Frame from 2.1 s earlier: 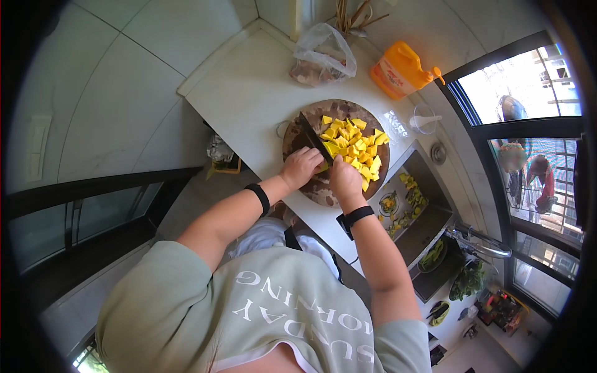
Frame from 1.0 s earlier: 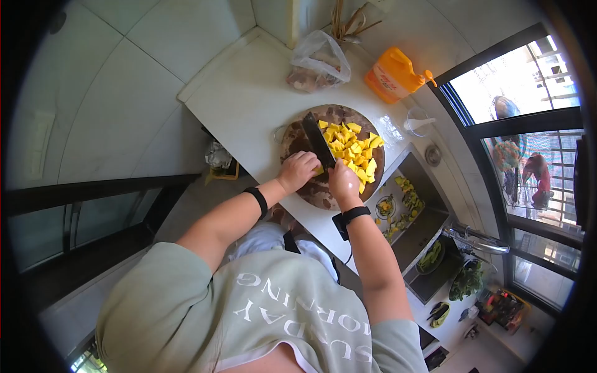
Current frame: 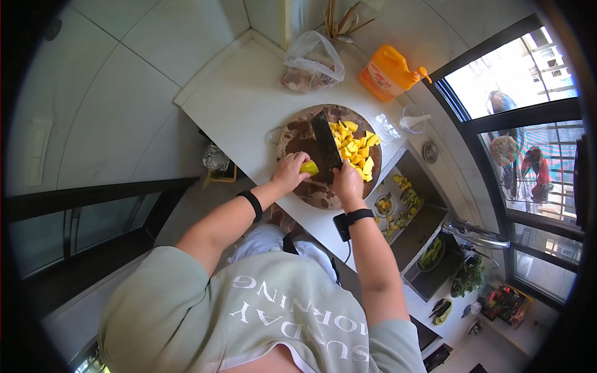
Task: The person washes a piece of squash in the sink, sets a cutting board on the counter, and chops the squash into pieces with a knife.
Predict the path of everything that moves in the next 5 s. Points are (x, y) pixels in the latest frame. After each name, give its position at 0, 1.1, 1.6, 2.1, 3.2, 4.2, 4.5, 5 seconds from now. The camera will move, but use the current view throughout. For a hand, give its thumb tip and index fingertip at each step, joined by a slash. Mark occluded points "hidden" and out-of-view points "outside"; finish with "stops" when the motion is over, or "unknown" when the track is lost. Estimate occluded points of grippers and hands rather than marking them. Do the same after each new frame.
steel cleaver: (326, 142) (293, 158) (302, 149) (332, 154) (314, 171) (308, 161) (318, 152) (311, 156)
left hand: (308, 173)/(307, 162) (295, 177)/(299, 169) (296, 178)/(299, 172) (307, 184)/(310, 172) (311, 181)/(315, 171) stops
right hand: (334, 171)/(343, 165) (320, 182)/(321, 180) (320, 179)/(328, 177) (342, 187)/(350, 183) (330, 201)/(332, 192) (325, 193)/(328, 187) (328, 185)/(332, 178) (324, 189)/(328, 181)

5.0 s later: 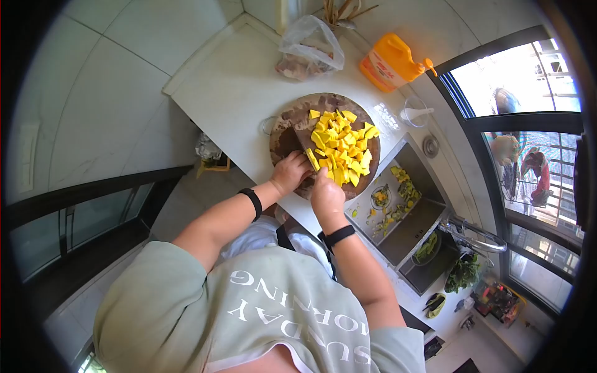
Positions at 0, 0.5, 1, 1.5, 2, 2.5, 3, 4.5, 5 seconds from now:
steel cleaver: (306, 149) (304, 146) (312, 142) (303, 147) (300, 145) (300, 149) (295, 150) (342, 181) (392, 140)
left hand: (309, 172)/(312, 164) (306, 171)/(310, 165) (306, 172)/(308, 168) (305, 171)/(307, 167) (304, 172)/(305, 167) (302, 172)/(303, 168) (297, 172)/(297, 169) (329, 178)/(326, 168) (360, 123)/(356, 107)
right hand: (319, 184)/(324, 176) (322, 191)/(329, 175) (325, 179)/(328, 171) (319, 180)/(323, 169) (318, 181)/(321, 173) (317, 182)/(320, 178) (315, 182)/(317, 179) (338, 187)/(339, 182) (391, 169)/(394, 165)

